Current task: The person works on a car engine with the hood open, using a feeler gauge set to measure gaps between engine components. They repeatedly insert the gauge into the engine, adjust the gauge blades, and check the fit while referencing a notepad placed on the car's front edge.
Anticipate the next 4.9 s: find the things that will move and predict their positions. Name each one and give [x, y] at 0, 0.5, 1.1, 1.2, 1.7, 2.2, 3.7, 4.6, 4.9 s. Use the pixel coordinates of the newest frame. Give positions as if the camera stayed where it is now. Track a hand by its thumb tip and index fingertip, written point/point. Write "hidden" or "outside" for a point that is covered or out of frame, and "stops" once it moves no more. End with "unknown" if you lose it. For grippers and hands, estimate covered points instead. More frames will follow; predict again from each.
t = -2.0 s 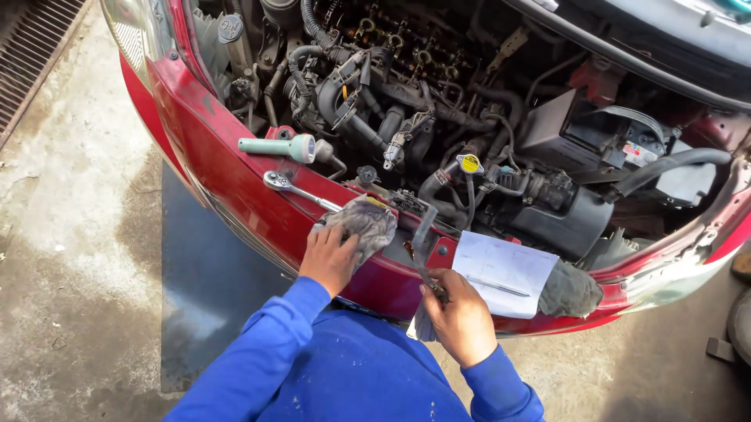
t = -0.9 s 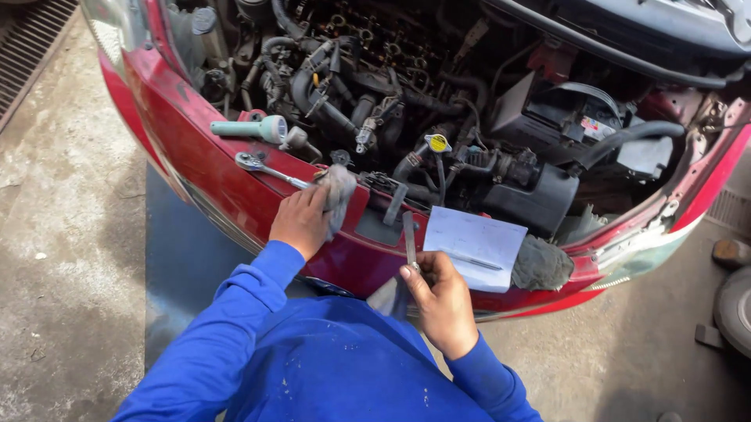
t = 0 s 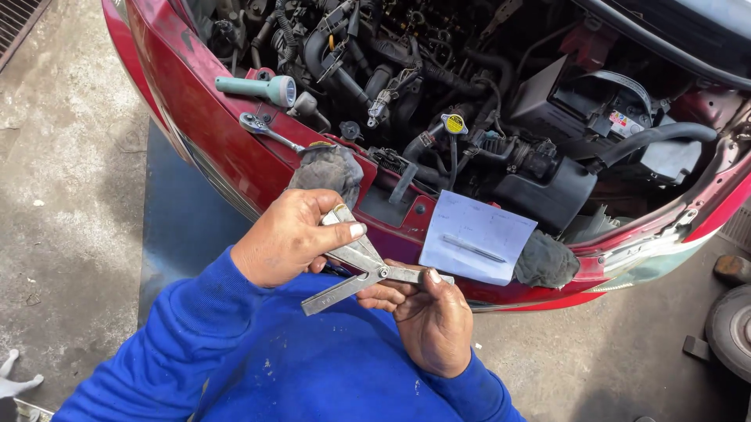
metal feeler gauge set: [378, 271] [379, 265] [368, 298] [375, 311] [371, 293] [374, 285] [351, 254] [349, 259] [356, 262]
left hand: [364, 229]/[338, 238] [349, 237]/[359, 232] [371, 299]/[379, 304] [379, 307]/[383, 331] [362, 272]/[381, 283] [365, 267]/[381, 275] [346, 247]/[352, 258] [345, 250]/[345, 266] [350, 258]/[348, 270]
right hand: [428, 272]/[395, 280] [427, 276]/[385, 268] [389, 267]/[381, 254] [354, 279]/[359, 276] [401, 249]/[400, 228] [415, 249]/[411, 237] [397, 256]/[394, 241] [394, 262]/[395, 240] [364, 274]/[379, 241]

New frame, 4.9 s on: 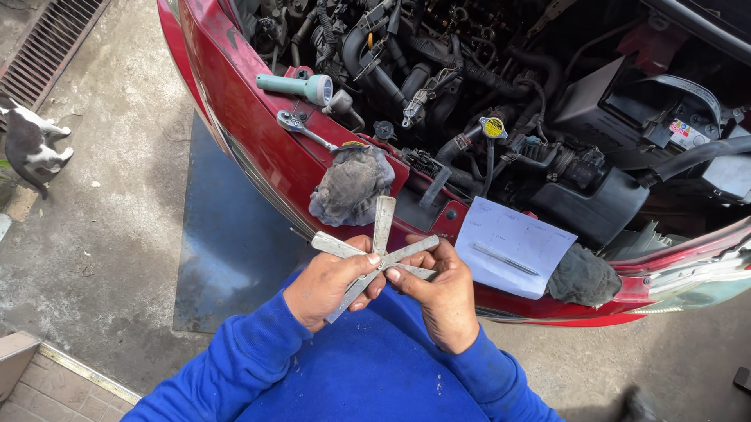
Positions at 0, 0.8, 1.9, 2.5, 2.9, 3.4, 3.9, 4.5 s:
metal feeler gauge set: [383, 261] [371, 265] [361, 249] [364, 256] [362, 261] [356, 266] [353, 271] [355, 277]
left hand: [377, 257]/[374, 269] [369, 260]/[362, 272] [361, 243]/[362, 250] [368, 248]/[368, 260] [361, 252]/[363, 266] [358, 256]/[358, 268] [348, 260]/[346, 274] [354, 268]/[356, 283]
right hand: [390, 274]/[407, 242] [412, 269]/[406, 246] [409, 263]/[417, 271] [388, 266]/[399, 273] [401, 275]/[395, 278] [399, 275]/[383, 274] [395, 282]/[382, 281] [375, 214]/[375, 235]

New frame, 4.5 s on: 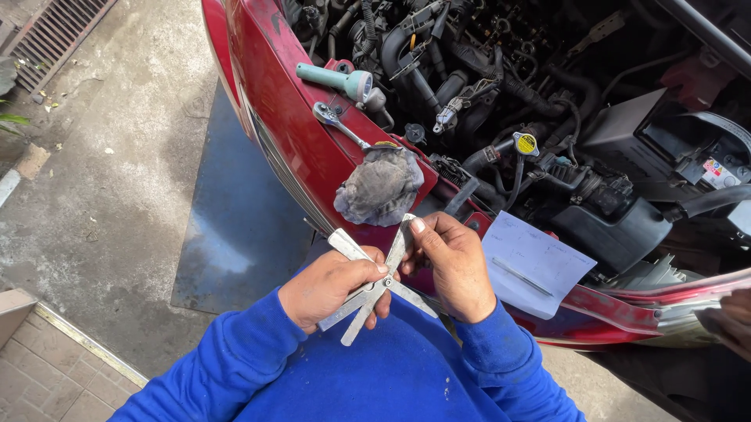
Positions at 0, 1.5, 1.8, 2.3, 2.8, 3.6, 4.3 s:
metal feeler gauge set: [386, 280] [373, 255] [370, 252] [360, 236] [363, 236] [354, 240] [358, 245]
left hand: [388, 272]/[387, 287] [373, 255]/[381, 255] [365, 247]/[376, 253] [345, 227]/[361, 236] [352, 228]/[364, 238] [339, 237]/[348, 233] [349, 237]/[364, 242]
right hand: [412, 220]/[409, 240] [408, 252]/[404, 258] [404, 270]/[401, 249] [411, 267]/[388, 263] [385, 263]/[380, 270] [385, 286]/[394, 278] [404, 262]/[411, 256]

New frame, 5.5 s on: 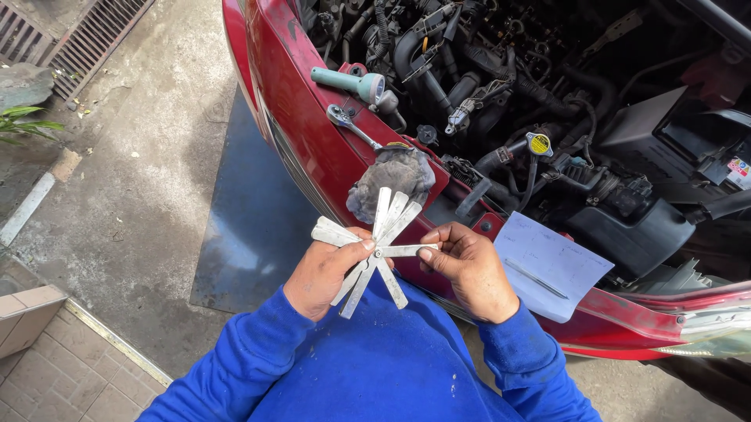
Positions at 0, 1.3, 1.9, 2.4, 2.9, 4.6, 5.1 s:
metal feeler gauge set: [377, 251] [382, 243] [407, 250] [439, 254] [441, 247] [494, 43] [506, 36]
left hand: [381, 243]/[384, 240] [382, 236]/[383, 234] [404, 245]/[404, 251] [435, 316]/[435, 264] [439, 293]/[427, 233] outside outside
right hand: [422, 251]/[424, 244] [398, 275]/[407, 276] [448, 218]/[445, 241] [471, 216]/[475, 227] [468, 212]/[475, 228] [500, 32]/[500, 27] [510, 21]/[509, 20]

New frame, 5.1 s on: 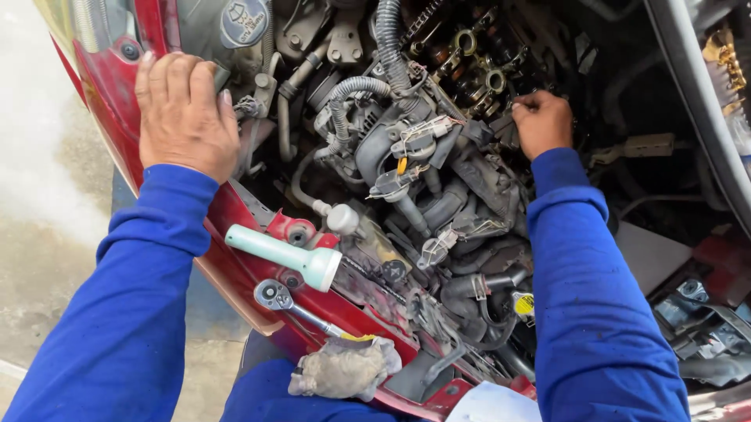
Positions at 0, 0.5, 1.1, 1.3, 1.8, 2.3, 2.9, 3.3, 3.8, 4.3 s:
metal feeler gauge set: [507, 122] [502, 120] [502, 113] [500, 116] [498, 109] [499, 112] [507, 112] [524, 180] outside outside
stained light grey rag: [345, 368] [345, 368] [345, 368] [345, 368] [345, 368] [345, 368] [345, 368] [345, 368] [369, 378] outside
left hand: [227, 99]/[210, 69] [224, 99]/[211, 69] [226, 100]/[214, 74] [227, 98]/[213, 76] [225, 100]/[214, 73] [225, 99]/[214, 72] [227, 99]/[215, 72] [215, 91]/[205, 67] [353, 394]/[362, 380] outside
right hand: [515, 105]/[514, 100] [510, 101]/[510, 102] [508, 95]/[509, 97] [508, 100]/[509, 100] [509, 89]/[510, 93] [507, 95]/[504, 98] [511, 98]/[512, 101] [534, 166]/[536, 154] outside/[465, 419] outside

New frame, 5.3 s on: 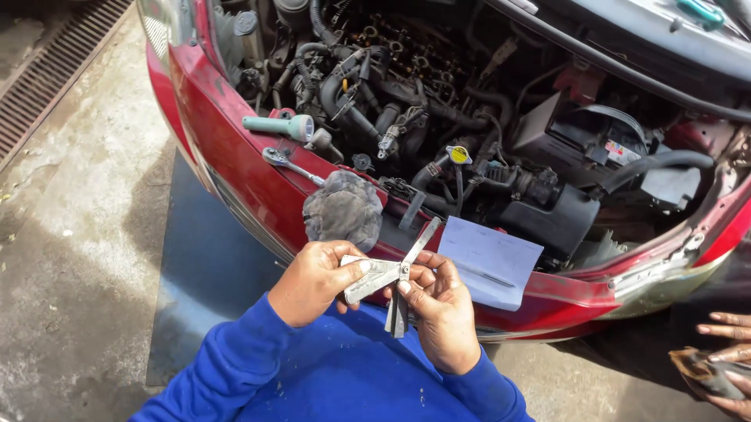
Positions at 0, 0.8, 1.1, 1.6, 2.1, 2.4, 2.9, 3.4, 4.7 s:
metal feeler gauge set: [401, 272] [391, 289] [394, 286] [397, 278] [388, 284] [388, 278] [358, 297] [363, 293] [361, 275]
left hand: [368, 265]/[373, 274] [360, 267]/[359, 276] [365, 264]/[361, 275] [373, 251]/[353, 270] [362, 243]/[341, 277] [369, 292]/[381, 270] [360, 285]/[375, 303] [357, 281]/[363, 303] [351, 264]/[354, 290]
right hand: [402, 284]/[415, 259] [440, 249]/[413, 272] [447, 251]/[411, 271] [391, 303]/[387, 278] [383, 309]/[377, 285] [380, 300]/[377, 283] [417, 262]/[414, 260] [400, 253]/[400, 252] [384, 285]/[385, 253]

